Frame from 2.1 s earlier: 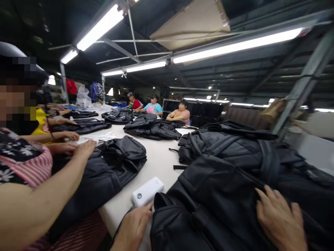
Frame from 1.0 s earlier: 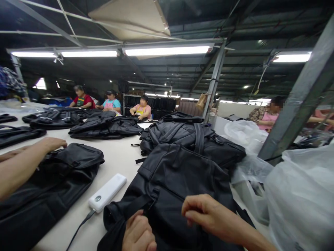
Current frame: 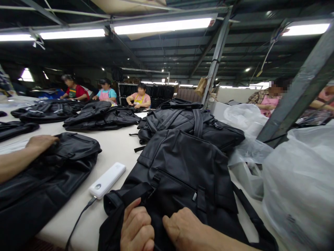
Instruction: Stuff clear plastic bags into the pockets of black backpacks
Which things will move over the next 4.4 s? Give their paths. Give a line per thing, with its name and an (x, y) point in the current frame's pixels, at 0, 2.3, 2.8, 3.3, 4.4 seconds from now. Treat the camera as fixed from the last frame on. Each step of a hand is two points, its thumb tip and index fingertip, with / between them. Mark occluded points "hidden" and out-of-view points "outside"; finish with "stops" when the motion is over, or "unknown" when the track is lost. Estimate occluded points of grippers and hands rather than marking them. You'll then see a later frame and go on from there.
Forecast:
black backpack: (175, 185) (182, 168) stops
clear plastic bag: hidden outside outside (258, 140) (150, 207)
right hand: (172, 250)/(167, 232) outside outside (211, 51)/(210, 76) (185, 175)/(186, 179)

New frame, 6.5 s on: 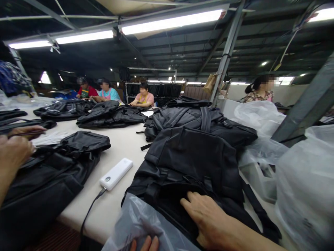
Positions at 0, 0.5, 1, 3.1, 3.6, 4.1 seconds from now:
right hand: (201, 233)/(182, 204) (188, 208)/(187, 201) (190, 190)/(187, 191) (193, 177)/(191, 178) (193, 178)/(193, 179) (196, 179)/(193, 181)

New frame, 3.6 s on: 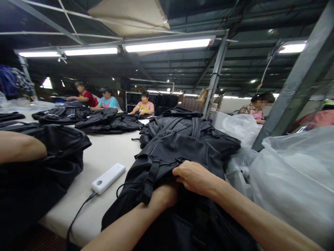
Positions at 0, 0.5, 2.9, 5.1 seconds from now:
black backpack: (172, 185) (171, 185) (109, 115) (109, 115)
black backpack: (180, 128) (180, 128) (180, 128) (159, 144)
right hand: (179, 181)/(178, 182) (181, 183)/(179, 185) (176, 129)/(173, 131) (192, 145)/(185, 139)

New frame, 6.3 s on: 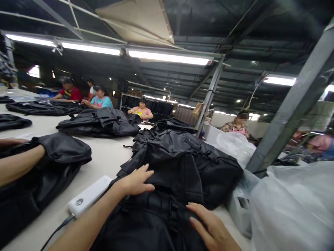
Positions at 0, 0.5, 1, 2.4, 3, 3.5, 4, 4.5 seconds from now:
black backpack: (157, 195) (155, 197) (152, 199) (158, 209) (158, 213) (158, 213) (159, 213) (158, 216)
left hand: (153, 189)/(154, 172) (143, 227)/(149, 216) (139, 243)/(141, 243) outside/(146, 240) outside outside outside outside
right hand: (193, 221)/(187, 209) (154, 242)/(145, 219) (156, 195)/(151, 198) outside outside/(151, 249) outside outside outside

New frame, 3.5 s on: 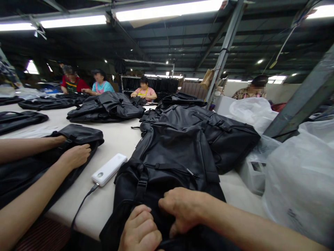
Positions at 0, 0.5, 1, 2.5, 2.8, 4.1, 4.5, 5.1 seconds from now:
black backpack: (167, 178) (167, 178) (166, 180) (169, 171) (169, 175) (176, 143) stops
left hand: outside/(159, 247) (161, 248)/(159, 246) (160, 249)/(162, 249) (173, 181)/(180, 180) (168, 188)/(178, 177) unknown
right hand: (171, 237)/(164, 215) (164, 222)/(166, 221) (172, 238)/(161, 222) (179, 162)/(181, 160) (179, 165)/(179, 163) outside outside unknown

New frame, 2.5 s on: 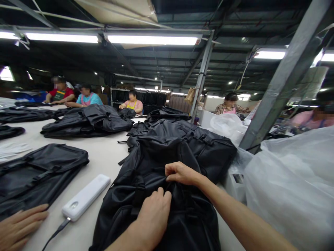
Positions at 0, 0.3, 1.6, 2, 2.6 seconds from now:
black backpack: (157, 192) (157, 196) (161, 162) stops
left hand: (160, 203)/(168, 201) (156, 213)/(166, 197) unknown
right hand: (166, 180)/(169, 178) (167, 184)/(167, 181) outside/(319, 164) outside outside

